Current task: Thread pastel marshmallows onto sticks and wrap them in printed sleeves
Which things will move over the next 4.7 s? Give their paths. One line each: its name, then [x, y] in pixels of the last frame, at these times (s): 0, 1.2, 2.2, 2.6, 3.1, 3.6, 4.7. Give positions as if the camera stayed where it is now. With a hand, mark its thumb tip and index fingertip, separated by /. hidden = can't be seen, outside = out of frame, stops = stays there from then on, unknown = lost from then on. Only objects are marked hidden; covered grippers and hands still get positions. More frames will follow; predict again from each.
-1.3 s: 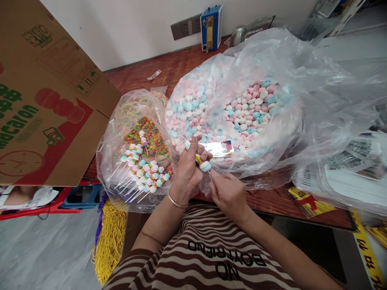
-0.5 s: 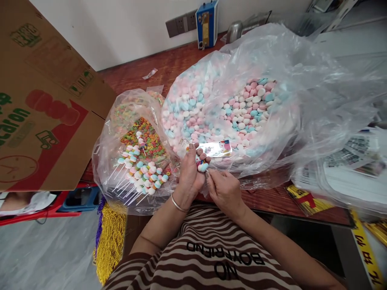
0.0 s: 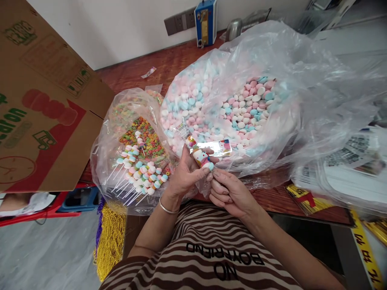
pastel marshmallow skewer: [205, 162] [198, 166] [200, 164] [203, 160] [202, 163] [200, 165] [203, 161]
clear printed sleeve: [196, 150] [187, 149] [188, 147] [196, 151] [194, 153] [193, 154] [198, 155]
left hand: [211, 168]/[197, 137] [188, 140]/[189, 127] [186, 135]/[200, 139] [192, 136]/[200, 132] [184, 130]/[196, 125] [181, 130]/[198, 128] [195, 128]/[196, 125]
right hand: [213, 172]/[211, 180] [208, 177]/[203, 188] [209, 178]/[207, 187] [211, 170]/[207, 179] [212, 179]/[209, 162] [211, 182]/[207, 166] [214, 175]/[210, 174]

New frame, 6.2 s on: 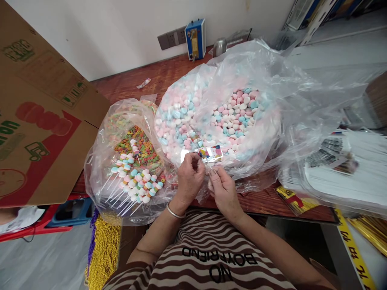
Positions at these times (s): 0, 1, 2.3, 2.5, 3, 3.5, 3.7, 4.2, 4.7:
pastel marshmallow skewer: [203, 155] [201, 156] [202, 154] [200, 154] [195, 158] [197, 167] [195, 177] [206, 174] [210, 176]
clear printed sleeve: [199, 148] [198, 149] [198, 145] [195, 146] [189, 154] [192, 157] [189, 169] [206, 167] [210, 170]
left hand: [201, 163]/[200, 159] [198, 162]/[200, 167] [203, 159]/[215, 158] [203, 161]/[207, 165] [208, 166]/[209, 171] [204, 178]/[207, 176] [210, 188]/[205, 188] [211, 187]/[209, 187] [213, 188]/[213, 190]
right hand: [210, 171]/[210, 181] [209, 173]/[209, 182] [214, 173]/[209, 174] [210, 176]/[205, 178] [216, 168]/[211, 164] [203, 179]/[206, 183] [204, 183]/[207, 193] [268, 196]/[266, 194] [262, 190]/[259, 189]

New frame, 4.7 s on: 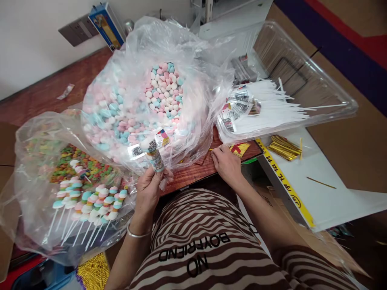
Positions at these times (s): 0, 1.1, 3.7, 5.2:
pastel marshmallow skewer: [157, 162] [180, 149] hidden hidden
clear printed sleeve: [155, 156] [184, 145] hidden hidden
gold twist tie: [215, 149] [170, 161] hidden hidden
clear printed sleeve: [148, 145] [148, 145] [148, 145] [128, 149]
left hand: [162, 170]/[166, 173] [169, 162]/[172, 160] [112, 224]/[112, 210] [128, 144]/[132, 148]
right hand: [213, 154]/[213, 155] [174, 164]/[174, 165] unknown

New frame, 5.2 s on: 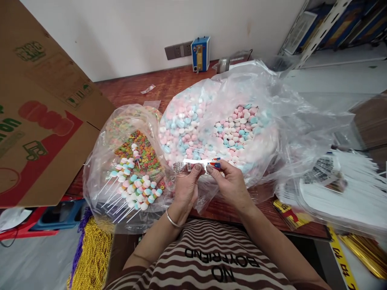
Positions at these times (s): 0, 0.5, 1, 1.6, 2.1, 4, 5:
clear printed sleeve: [196, 166] [184, 169] [163, 175] [78, 216] [77, 217] hidden [165, 178]
pastel marshmallow skewer: hidden hidden hidden hidden [128, 182] hidden [180, 187]
left hand: [202, 165]/[196, 165] [184, 161]/[184, 170] [159, 167]/[164, 173] [62, 215]/[85, 218] [61, 216]/[82, 217] unknown
right hand: [208, 167]/[207, 171] [200, 172]/[206, 180] [192, 179]/[188, 171] [124, 175]/[125, 177] [128, 187]/[135, 186] [204, 198]/[204, 203] [201, 203]/[196, 204]

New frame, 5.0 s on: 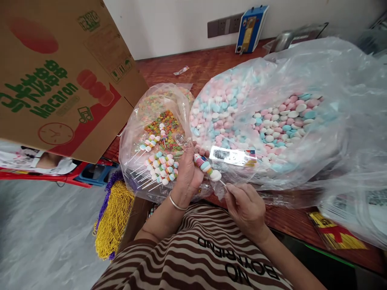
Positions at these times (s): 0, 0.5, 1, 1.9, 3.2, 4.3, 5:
clear printed sleeve: [195, 156] [195, 149] [199, 147] [203, 146] [216, 154] [219, 149] [204, 161]
pastel marshmallow skewer: [208, 169] [209, 168] [214, 167] [216, 165] [227, 166] [222, 171] [212, 178]
left hand: [192, 140]/[196, 144] [201, 145]/[205, 152] [210, 149]/[215, 158] [208, 139]/[213, 141] [236, 159]/[234, 159] [228, 139]/[227, 145] [213, 154]/[211, 154]
right hand: [228, 190]/[223, 189] [223, 182]/[217, 188] [223, 180]/[219, 189] [224, 184]/[220, 182] [229, 180]/[225, 184] [231, 175]/[228, 169] [221, 201]/[223, 205]

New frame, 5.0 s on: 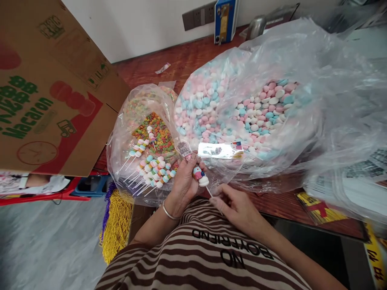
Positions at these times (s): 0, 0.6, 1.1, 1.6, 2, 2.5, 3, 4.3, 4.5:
clear printed sleeve: [190, 160] [190, 153] [198, 154] [193, 148] [199, 148] [213, 137] [208, 142] [210, 146] [211, 145]
pastel marshmallow skewer: [200, 176] [203, 164] [208, 166] [205, 161] [209, 160] [218, 150] [215, 157] [216, 157] [216, 152]
left hand: [197, 152]/[197, 152] [192, 142]/[193, 141] [207, 145]/[210, 146] [190, 134]/[193, 135] [197, 132]/[202, 136] [208, 140]/[211, 137] [221, 137]/[220, 141] [225, 148]/[228, 150] [208, 138]/[213, 134]
right hand: [212, 197]/[214, 201] [215, 182]/[213, 181] [216, 175]/[216, 184] [218, 177]/[210, 185] [223, 182]/[215, 176] [229, 176]/[223, 180] [222, 174]/[222, 184] [228, 166]/[225, 173] [228, 166]/[223, 174]

